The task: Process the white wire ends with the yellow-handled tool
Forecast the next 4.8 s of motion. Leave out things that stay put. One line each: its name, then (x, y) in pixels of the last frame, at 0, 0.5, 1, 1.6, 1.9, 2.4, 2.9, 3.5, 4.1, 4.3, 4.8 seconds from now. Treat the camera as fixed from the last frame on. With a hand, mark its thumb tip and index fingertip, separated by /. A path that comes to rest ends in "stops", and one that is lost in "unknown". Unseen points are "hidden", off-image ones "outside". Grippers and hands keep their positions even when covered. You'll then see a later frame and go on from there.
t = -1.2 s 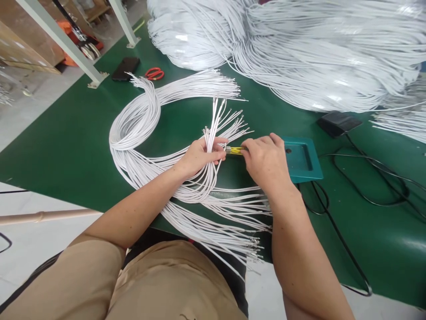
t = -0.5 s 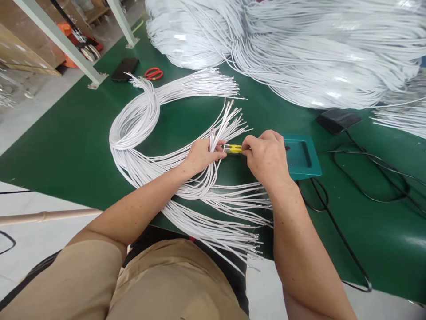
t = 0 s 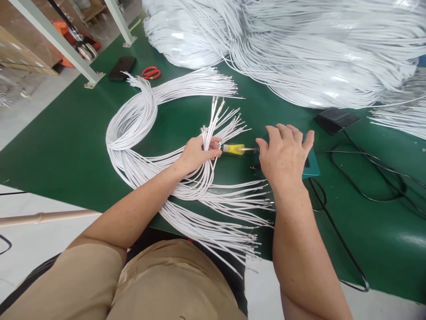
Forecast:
left hand: (221, 153)/(221, 142) (220, 147)/(220, 138) (220, 146)/(221, 141) (226, 158)/(223, 141) (228, 160)/(224, 140) (226, 159)/(222, 140) (227, 157)/(225, 134) (226, 157)/(229, 144) stops
right hand: (262, 137)/(264, 129) (209, 162)/(211, 165) (220, 171)/(227, 182) (218, 151)/(222, 152) (234, 136)/(229, 147) (226, 145)/(229, 153) (225, 147)/(222, 145) (226, 148)/(227, 150) (226, 143)/(226, 150) (225, 146)/(225, 151) (229, 142)/(228, 150)

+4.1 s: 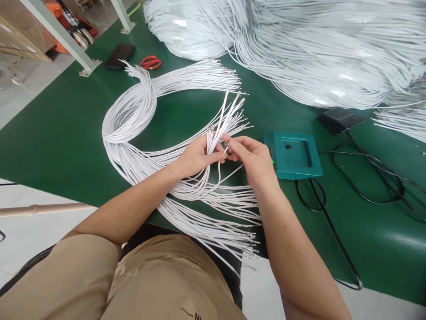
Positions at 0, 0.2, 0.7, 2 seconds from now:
right hand: (229, 140)/(228, 147) (228, 142)/(227, 148) (232, 138)/(231, 147) (252, 145)/(242, 149)

